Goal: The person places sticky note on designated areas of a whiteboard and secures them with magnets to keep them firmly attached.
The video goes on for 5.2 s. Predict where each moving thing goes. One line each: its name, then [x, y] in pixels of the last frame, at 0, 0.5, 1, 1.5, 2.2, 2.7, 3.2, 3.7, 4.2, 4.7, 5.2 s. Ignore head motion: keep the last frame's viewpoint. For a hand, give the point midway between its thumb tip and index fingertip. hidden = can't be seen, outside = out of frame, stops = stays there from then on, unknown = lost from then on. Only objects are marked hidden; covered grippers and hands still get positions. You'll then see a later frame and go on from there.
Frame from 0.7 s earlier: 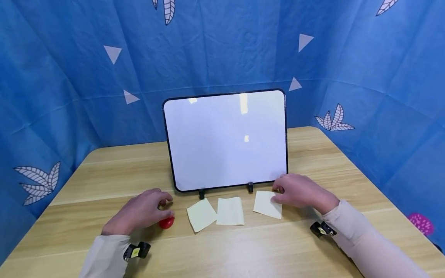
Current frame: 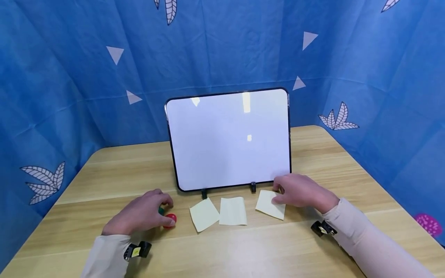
red round magnet: [170, 220] [170, 218] [170, 215] [170, 213] [170, 212] [171, 207] [174, 198] [177, 195] [184, 193] [193, 192] [202, 194]
pale yellow sticky note: [270, 204] [270, 203] [271, 202] [271, 200] [272, 199] [271, 197] [269, 189] [267, 180] [266, 171] [268, 167] [273, 161]
left hand: [171, 218] [168, 221] [168, 218] [168, 217] [168, 215] [169, 209] [174, 199] [176, 201] [182, 197] [191, 196] [202, 197]
right hand: [272, 198] [273, 198] [273, 198] [274, 195] [275, 194] [273, 192] [271, 187] [270, 181] [272, 176] [275, 171] [279, 165]

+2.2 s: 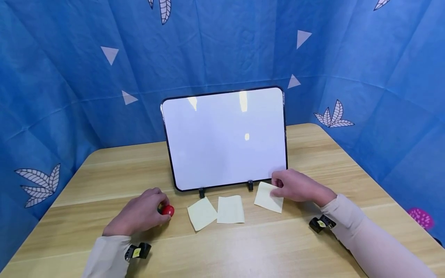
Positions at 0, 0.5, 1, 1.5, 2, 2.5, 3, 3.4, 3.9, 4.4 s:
red round magnet: [168, 212] [169, 207] [172, 198] [174, 195] [181, 193] [190, 192] [200, 193] [209, 189] [216, 185] [232, 188]
pale yellow sticky note: [269, 197] [268, 195] [266, 187] [264, 178] [263, 169] [265, 165] [269, 159] [269, 157] [267, 143] [269, 143]
left hand: [165, 215] [167, 209] [171, 199] [173, 200] [180, 197] [189, 196] [199, 197] [206, 195] [215, 190] [232, 194]
right hand: [272, 192] [270, 190] [267, 185] [267, 179] [269, 174] [271, 169] [275, 163] [274, 159] [273, 146] [275, 146]

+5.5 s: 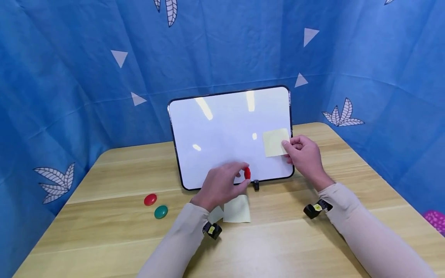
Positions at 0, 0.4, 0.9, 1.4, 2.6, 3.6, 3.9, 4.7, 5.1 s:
red round magnet: [247, 173] [246, 165] [251, 155] [255, 152] [267, 139] [274, 133] [276, 133] stops
left hand: [246, 176] [245, 167] [250, 156] [255, 153] [267, 139] [275, 134] [276, 134] stops

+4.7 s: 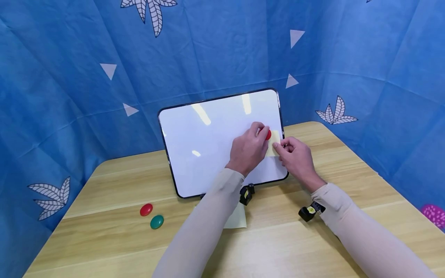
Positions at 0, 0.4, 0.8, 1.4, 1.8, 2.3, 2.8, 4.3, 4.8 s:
left hand: [267, 135] [268, 136] [269, 135] [268, 135] [263, 140] [252, 156] [238, 163] [227, 182] [224, 187]
right hand: [273, 146] [273, 146] [272, 146] [273, 146] [275, 147] [278, 149] [277, 150] [270, 156] [256, 167]

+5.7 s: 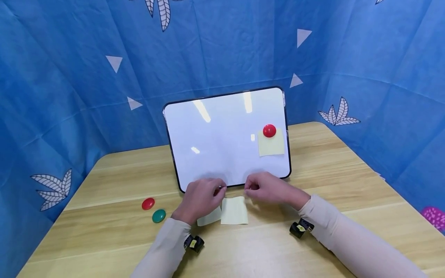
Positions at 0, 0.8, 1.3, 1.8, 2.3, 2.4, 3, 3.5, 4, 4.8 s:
pale yellow sticky note: [234, 211] [234, 211] [235, 211] [234, 212] [234, 213] [234, 213] [234, 207] [235, 202] [236, 197] [240, 188]
left hand: [223, 191] [219, 193] [204, 198] [185, 199] [174, 202] [174, 202] [167, 204] [166, 207] [163, 211] [160, 215]
right hand: [243, 195] [240, 201] [239, 203] [240, 206] [242, 207] [243, 207] [245, 204] [245, 201] [245, 196] [248, 187]

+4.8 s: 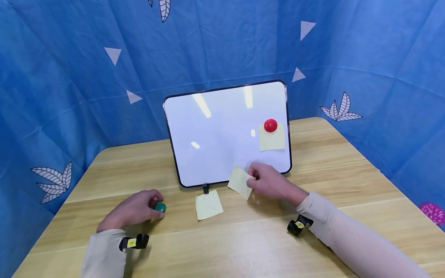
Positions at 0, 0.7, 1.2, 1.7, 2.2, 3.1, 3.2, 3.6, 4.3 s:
green round magnet: [160, 208] [161, 207] [161, 206] [163, 204] [165, 198] [166, 195] [167, 195] [167, 194] [169, 190]
left hand: [160, 209] [159, 211] [160, 209] [162, 207] [165, 199] [167, 197] [167, 197] [167, 196] [169, 190]

